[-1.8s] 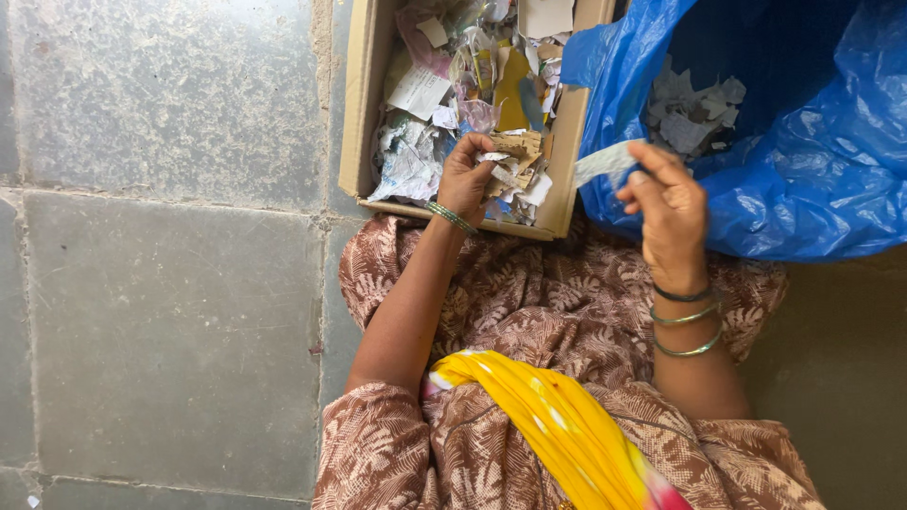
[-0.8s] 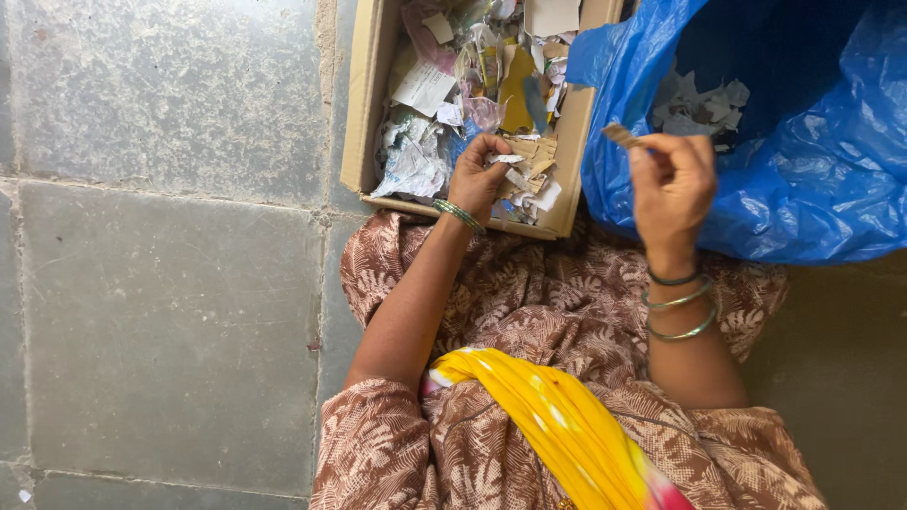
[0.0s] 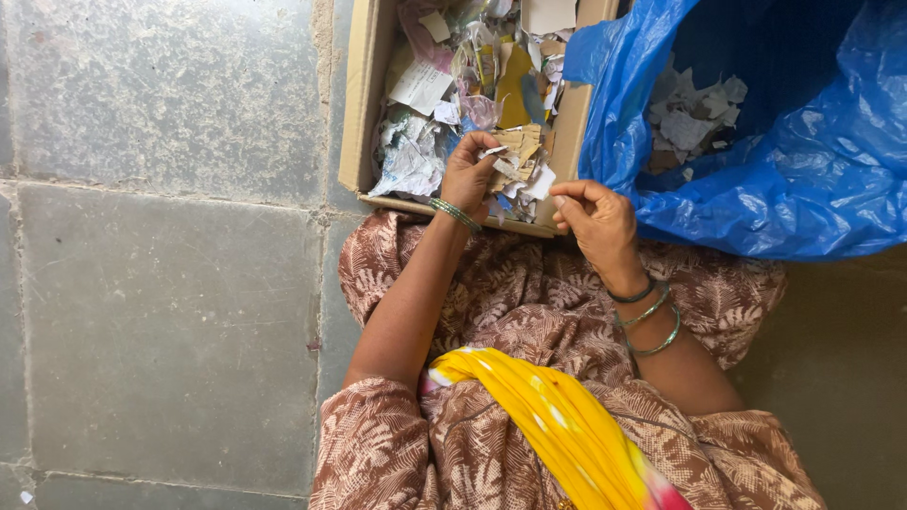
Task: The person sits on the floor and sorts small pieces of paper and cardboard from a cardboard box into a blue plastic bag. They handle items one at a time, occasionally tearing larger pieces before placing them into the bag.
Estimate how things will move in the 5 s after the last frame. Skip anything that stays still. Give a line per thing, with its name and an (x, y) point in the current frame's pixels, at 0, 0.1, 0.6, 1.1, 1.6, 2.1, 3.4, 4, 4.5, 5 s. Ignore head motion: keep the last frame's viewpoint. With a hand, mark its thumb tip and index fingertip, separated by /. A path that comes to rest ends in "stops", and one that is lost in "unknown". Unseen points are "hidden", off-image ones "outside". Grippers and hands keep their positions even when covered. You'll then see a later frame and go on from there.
handful of paper and cardboard scraps: (507, 164) (507, 165) (502, 164) (508, 166) (514, 171) (511, 169) (497, 163) (488, 162) stops
flat white paper piece: (540, 183) (540, 183) (559, 180) hidden hidden hidden hidden hidden hidden hidden
crumpled white paper scrap: hidden hidden hidden hidden (555, 186) (719, 145) hidden hidden hidden hidden
right hand: (559, 199)/(555, 192) (558, 194)/(556, 184) (584, 199)/(583, 192) (657, 180)/(656, 169) (552, 187)/(552, 179) (725, 161)/(737, 154) (700, 144)/(705, 126) (491, 207)/(500, 193) (517, 204)/(514, 204) (512, 201)/(508, 198)

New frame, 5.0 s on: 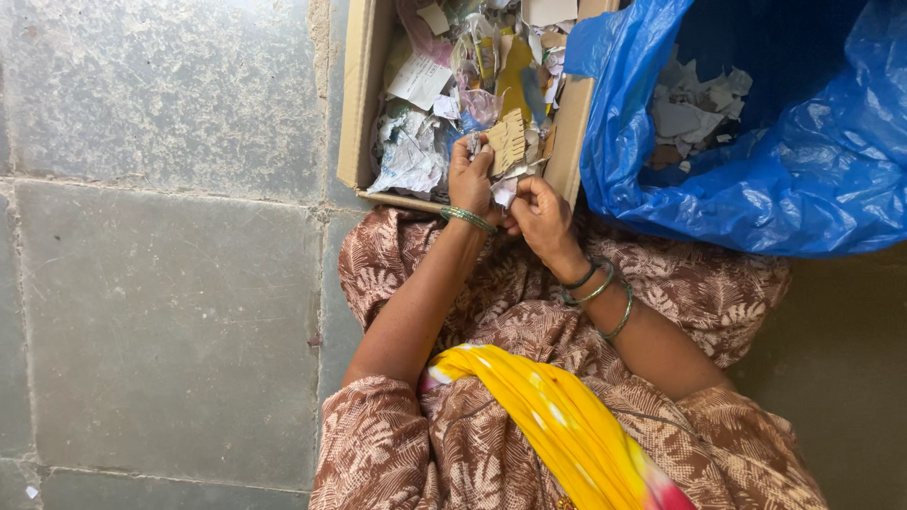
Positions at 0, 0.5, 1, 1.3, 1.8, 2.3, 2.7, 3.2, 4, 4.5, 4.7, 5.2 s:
handful of paper and cardboard scraps: (488, 159) (491, 159) (485, 154) (480, 148) (481, 147) (506, 149) (514, 150) (507, 154) (510, 159) (510, 158) (517, 159) (512, 168)
torn white and brown card piece: hidden (521, 179) (511, 185) (564, 171) (781, 127) hidden hidden hidden hidden hidden hidden hidden
corrugated brown cardboard piece: (506, 140) (515, 140) (502, 134) (491, 127) (502, 137) (538, 153) (552, 163) (591, 141) (685, 129) stops
small tan cardboard scrap: hidden hidden hidden hidden hidden hidden hidden hidden (534, 166) (535, 166) (542, 176) (725, 108)
left hand: (488, 146)/(482, 138) (496, 147)/(489, 136) (486, 138)/(478, 128) (477, 135)/(469, 128) (486, 140)/(482, 134) (520, 152)/(515, 141) (524, 157)/(522, 146) (504, 145)/(505, 143) (508, 156)/(512, 156) (508, 155)/(512, 154) (514, 161)/(522, 164) (479, 134)/(530, 147)
right hand: (512, 197)/(508, 194) (507, 187)/(502, 183) (516, 201)/(515, 195) (576, 186)/(577, 179) (782, 146)/(773, 151) (672, 175)/(671, 161) (577, 182)/(567, 163) (621, 170)/(613, 148) (560, 207)/(549, 180) (722, 167)/(761, 132) (588, 204)/(583, 175) (682, 165)/(698, 130)

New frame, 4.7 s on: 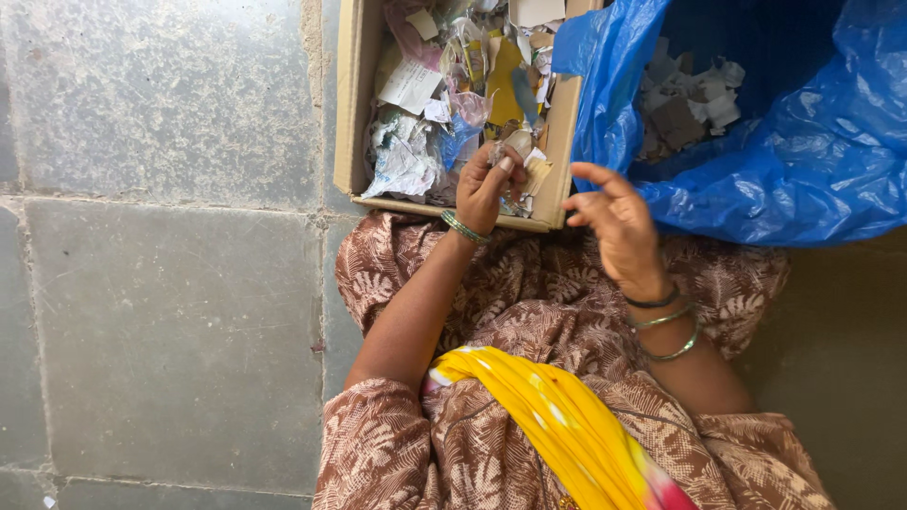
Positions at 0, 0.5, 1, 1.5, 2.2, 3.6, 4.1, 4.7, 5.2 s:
handful of paper and cardboard scraps: (510, 159) (505, 167) (517, 180) (517, 191) hidden hidden hidden hidden hidden
small tan cardboard scrap: (536, 174) (714, 99) hidden hidden hidden hidden hidden hidden hidden
small crumpled white paper: hidden hidden hidden hidden (576, 159) (743, 100) hidden hidden hidden
left hand: (507, 160)/(515, 164) (472, 135)/(523, 146) (486, 141)/(533, 167) (497, 143)/(552, 170) (476, 132)/(534, 147) (493, 149)/(498, 139) (533, 196)/(554, 133) (532, 218)/(534, 158) (522, 209)/(522, 199)
right hand: (581, 201)/(576, 172) (673, 159)/(689, 123) (530, 196)/(521, 166) (530, 193)/(530, 183) (582, 161)/(585, 158) (730, 149)/(750, 119) (632, 226)/(648, 191) (612, 236)/(616, 204) (607, 242)/(607, 210)

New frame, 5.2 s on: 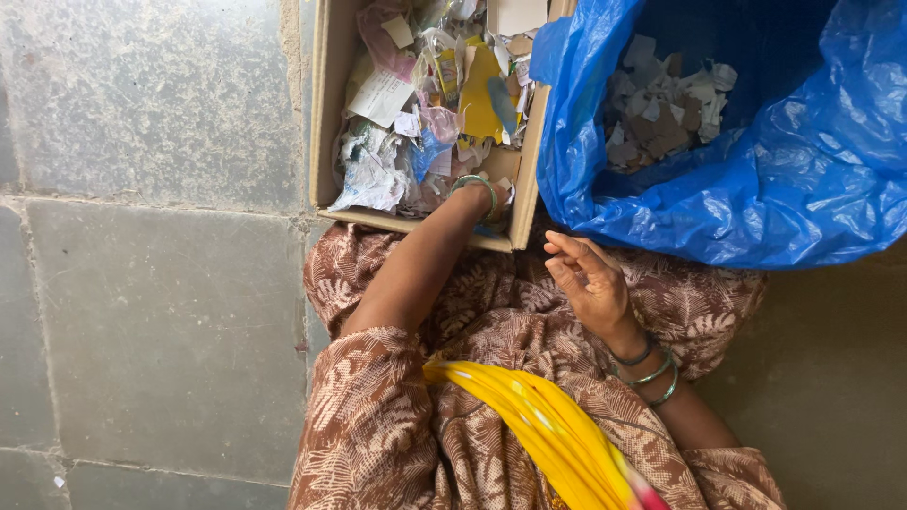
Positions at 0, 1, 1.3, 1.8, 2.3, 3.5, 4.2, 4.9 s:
handful of mixed paper scraps: (482, 176) (421, 140) (445, 145) (441, 145) (466, 163) (493, 200) (489, 176) (483, 177)
pale yellow paper scrap: hidden (444, 175) (458, 190) (617, 149) hidden hidden hidden hidden
white rectangular paper scrap: hidden (382, 143) (404, 137) (398, 141) (426, 152) (469, 170) (618, 171) (618, 171)
rounded cardboard scrap with red edge: hidden hidden (439, 154) (427, 150) (451, 162) hidden (468, 172) (460, 169)
left hand: (494, 219)/(496, 208) (431, 142)/(424, 130) (462, 156)/(455, 139) (452, 152)/(443, 136) (473, 167)/(469, 153) (497, 197)/(505, 182) (490, 180)/(492, 170) (484, 178)/(485, 168)
right hand: (551, 266)/(550, 234) (471, 252)/(460, 227) (465, 242)/(454, 208) (600, 202)/(620, 165) (491, 233)/(482, 208) (496, 177)/(482, 163) (537, 213)/(529, 193) (621, 188)/(642, 149)

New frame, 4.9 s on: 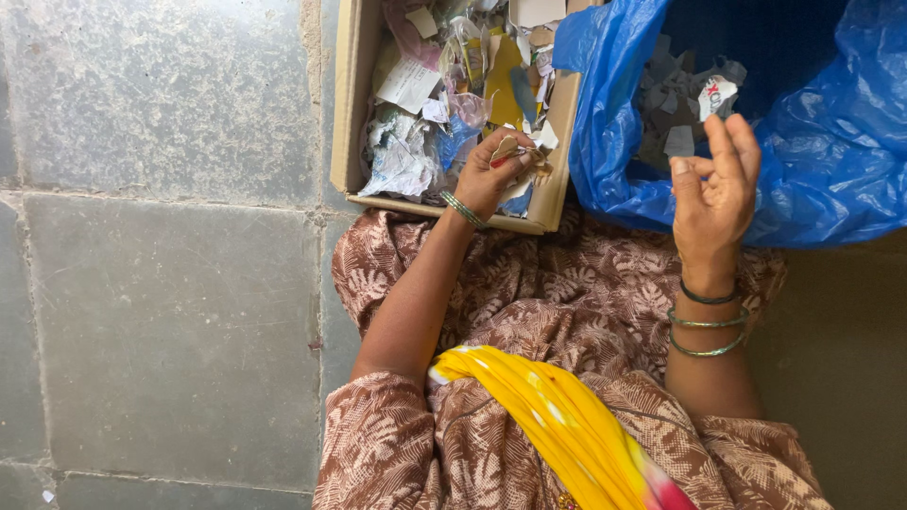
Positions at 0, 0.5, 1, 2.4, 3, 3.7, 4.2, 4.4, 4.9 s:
small white triangular scrap: (546, 136) (593, 143) hidden hidden hidden hidden hidden hidden hidden
white scrap with thin tail: hidden hidden hidden hidden hidden hidden (545, 148) (543, 146) (728, 114)
right hand: (678, 161)/(701, 122) (602, 176)/(597, 147) (585, 175)/(586, 154) (549, 171)/(558, 166) (662, 160)/(647, 156) (648, 164)/(660, 132) (545, 163)/(552, 149) (556, 157)/(555, 149) (731, 146)/(763, 111)

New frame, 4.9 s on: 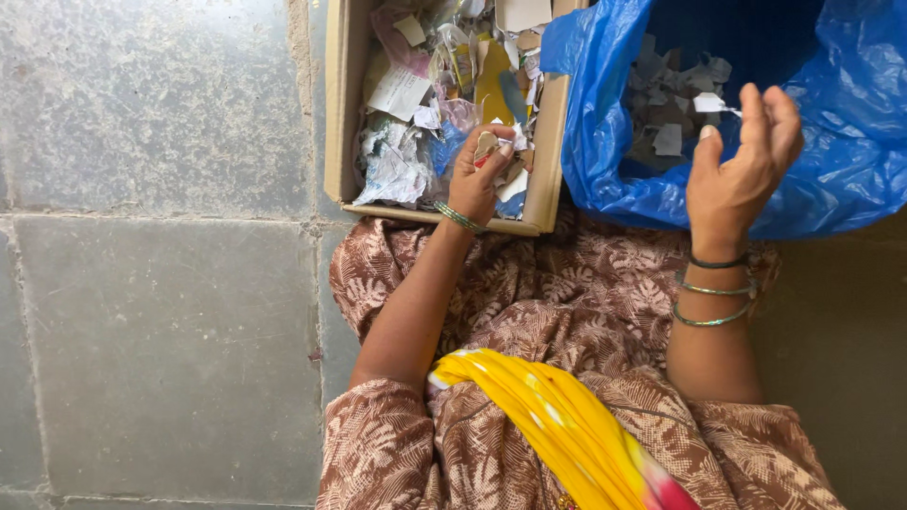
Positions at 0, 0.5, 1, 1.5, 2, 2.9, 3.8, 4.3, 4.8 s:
handful of mixed paper scraps: (505, 156) (514, 170) (508, 165) (513, 165) (519, 174) (524, 184) (510, 164) (508, 161) (506, 172)
crumpled lilac-white paper scrap: (517, 139) (537, 148) (617, 121) hidden hidden hidden hidden hidden hidden
rounded cardboard scrap with red edge: (486, 144) (493, 153) (492, 147) (497, 146) (507, 151) (518, 154) (603, 129) (661, 112) (661, 112)
long creased white paper: hidden (518, 199) (515, 190) (521, 189) (528, 203) (527, 207) (526, 181) (531, 184) (528, 165)
left hand: (509, 149)/(508, 137) (515, 160)/(522, 147) (499, 145)/(516, 139) (509, 158)/(519, 135) (519, 160)/(535, 143) (526, 167)/(537, 154) (510, 161)/(514, 132) (512, 154)/(511, 128) (504, 150)/(507, 131)
right hand: (717, 135)/(746, 99) (549, 156)/(551, 148) (622, 136)/(623, 129) (563, 179)/(561, 161) (532, 168)/(529, 154) (533, 168)/(539, 146) (576, 186)/(572, 164) (546, 193)/(536, 191) (544, 200)/(536, 189)

